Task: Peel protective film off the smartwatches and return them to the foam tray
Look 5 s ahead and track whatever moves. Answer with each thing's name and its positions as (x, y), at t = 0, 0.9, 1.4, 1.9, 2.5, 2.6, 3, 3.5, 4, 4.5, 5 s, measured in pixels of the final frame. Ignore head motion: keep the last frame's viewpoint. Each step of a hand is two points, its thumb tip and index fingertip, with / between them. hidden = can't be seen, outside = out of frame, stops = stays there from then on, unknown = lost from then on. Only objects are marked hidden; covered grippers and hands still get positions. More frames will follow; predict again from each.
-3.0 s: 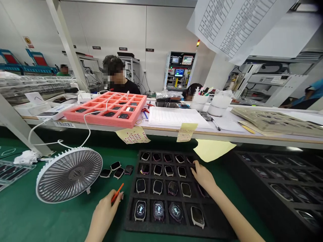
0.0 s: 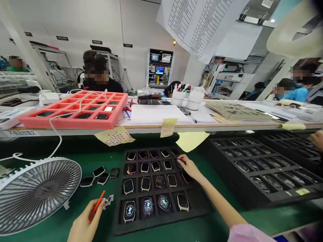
orange pry tool: (97, 206) (131, 191) (153, 182) (152, 186) (127, 192) (116, 197) (103, 201) (111, 200) (133, 188) (145, 182) (144, 185)
silver smartwatch: (168, 165) (164, 162) (157, 178) (157, 181) (161, 171) (167, 164) (167, 165) stops
silver smartwatch: (156, 166) (156, 166) (156, 166) (156, 166) (156, 166) (156, 166) (156, 166) (156, 167) (151, 169) (150, 177) (149, 180)
right hand: (179, 160)/(179, 160) (162, 160)/(160, 158) (151, 168)/(153, 173) (149, 171)/(149, 173) (159, 163)/(159, 163) (164, 159)/(165, 161) (165, 161)/(164, 162) (156, 166)/(154, 164) (148, 167)/(147, 165) (143, 169)/(147, 174) (141, 169)/(145, 174)

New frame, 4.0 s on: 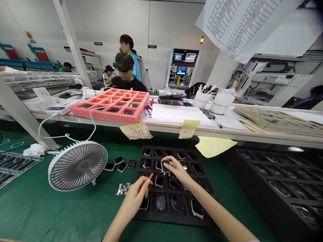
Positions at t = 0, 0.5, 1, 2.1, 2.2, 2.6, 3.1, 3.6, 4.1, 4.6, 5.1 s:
orange pry tool: (149, 179) (161, 175) (161, 178) (132, 178) (129, 179) (119, 184) (131, 183) (157, 176) (157, 178) (155, 175) (134, 177)
silver smartwatch: (166, 165) (167, 172) (165, 174) (169, 160) (171, 161) (168, 164) hidden hidden hidden (171, 167) (171, 167)
silver smartwatch: (158, 165) (158, 165) (158, 165) (158, 165) (158, 165) (158, 165) (159, 163) (161, 173) (162, 174) (161, 172) (160, 163)
left hand: (149, 179)/(152, 185) (160, 177)/(160, 189) (160, 178)/(163, 191) (141, 176)/(136, 188) unknown
right hand: (165, 163)/(163, 161) (162, 163)/(164, 169) (160, 163)/(162, 168) (167, 155)/(166, 157) (169, 156)/(169, 157) (165, 164)/(163, 163) (156, 164)/(156, 158) (155, 162)/(154, 166) (155, 163)/(156, 166) (153, 162)/(153, 164) (155, 155)/(156, 157)

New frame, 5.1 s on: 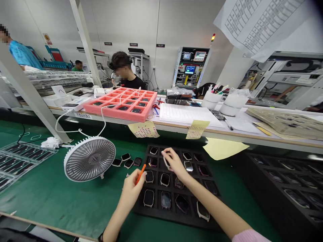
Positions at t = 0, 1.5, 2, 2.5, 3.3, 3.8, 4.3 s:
orange pry tool: (141, 173) (153, 171) (155, 171) (156, 172) (136, 165) (129, 179) (146, 177)
purple smartwatch: (153, 162) (158, 166) (160, 168) (160, 169) (154, 155) (151, 164) (150, 163)
left hand: (146, 174)/(141, 183) (152, 172)/(154, 181) (155, 172)/(157, 182) (156, 172)/(158, 183) (136, 167)/(137, 172) (132, 177)/(134, 180) (147, 180)/(146, 178)
right hand: (162, 154)/(162, 156) (154, 156)/(152, 156) (154, 158)/(152, 156) (154, 159)/(150, 153) (153, 147)/(151, 146) (149, 164)/(147, 163) (151, 161)/(147, 160)

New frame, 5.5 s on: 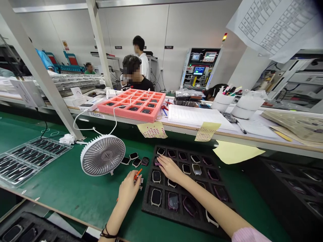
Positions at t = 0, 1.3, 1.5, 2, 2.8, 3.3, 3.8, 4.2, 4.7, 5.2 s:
orange pry tool: (137, 175) (146, 175) (156, 176) (160, 175) (160, 176) (152, 177) (138, 182) (133, 177) (145, 177) (170, 178)
silver smartwatch: (156, 176) (155, 173) (160, 169) (164, 171) (164, 174) (161, 175) (156, 174) stops
silver smartwatch: (172, 182) hidden hidden hidden hidden hidden hidden (172, 180) (172, 179) (177, 173)
left hand: (139, 175)/(139, 175) (147, 176)/(149, 178) (155, 176)/(157, 183) (160, 176)/(160, 187) (160, 177)/(162, 188) (159, 175)/(156, 184) (143, 180)/(139, 190) (138, 176)/(137, 180) (149, 176)/(148, 179) (169, 178)/(170, 185)
right hand: (160, 166)/(156, 160) (154, 172)/(151, 167) (159, 163)/(155, 164) (159, 162)/(161, 169) (159, 164)/(160, 170) (157, 166)/(157, 168) (157, 173)/(154, 170) (173, 177)/(171, 174) (171, 184)/(170, 177) (175, 165)/(176, 170)

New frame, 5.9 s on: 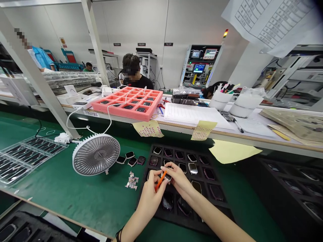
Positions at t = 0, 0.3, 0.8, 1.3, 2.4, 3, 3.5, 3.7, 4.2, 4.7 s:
orange pry tool: (160, 181) (168, 188) (169, 181) (167, 181) (157, 179) (128, 180) (128, 178) (135, 178) (177, 186) (175, 185)
silver smartwatch: (166, 176) (169, 173) (173, 175) (172, 177) (167, 177) stops
left hand: (165, 179)/(163, 175) (171, 187)/(168, 176) (168, 182)/(169, 192) (167, 181)/(169, 193) (163, 178)/(157, 188) (134, 178)/(128, 187) (133, 177)/(129, 185) (140, 176)/(139, 182) (175, 186)/(175, 201) (175, 185)/(174, 201)
right hand: (162, 167)/(165, 167) (164, 162)/(163, 164) (166, 164)/(163, 166) (166, 164)/(164, 167) (164, 165)/(164, 165) (170, 175)/(167, 168) (182, 184)/(175, 169) (179, 184)/(175, 172) (176, 171)/(172, 173) (175, 172)/(173, 173)

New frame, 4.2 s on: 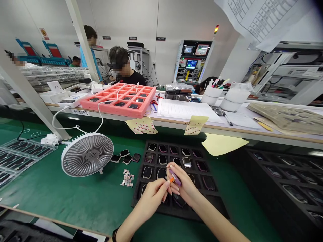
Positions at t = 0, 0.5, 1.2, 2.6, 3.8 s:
orange pry tool: (171, 180) (169, 180) (161, 178) (171, 185) (176, 187)
silver smartwatch: (191, 179) (191, 179) (191, 179) (185, 180) (181, 187)
left hand: (170, 181)/(169, 195) (169, 180)/(169, 195) (169, 178)/(163, 189) (171, 185)/(171, 196) (176, 186)/(176, 201)
right hand: (170, 166)/(167, 168) (169, 167)/(168, 169) (165, 170)/(165, 169) (183, 172)/(180, 172) (177, 172)/(175, 178)

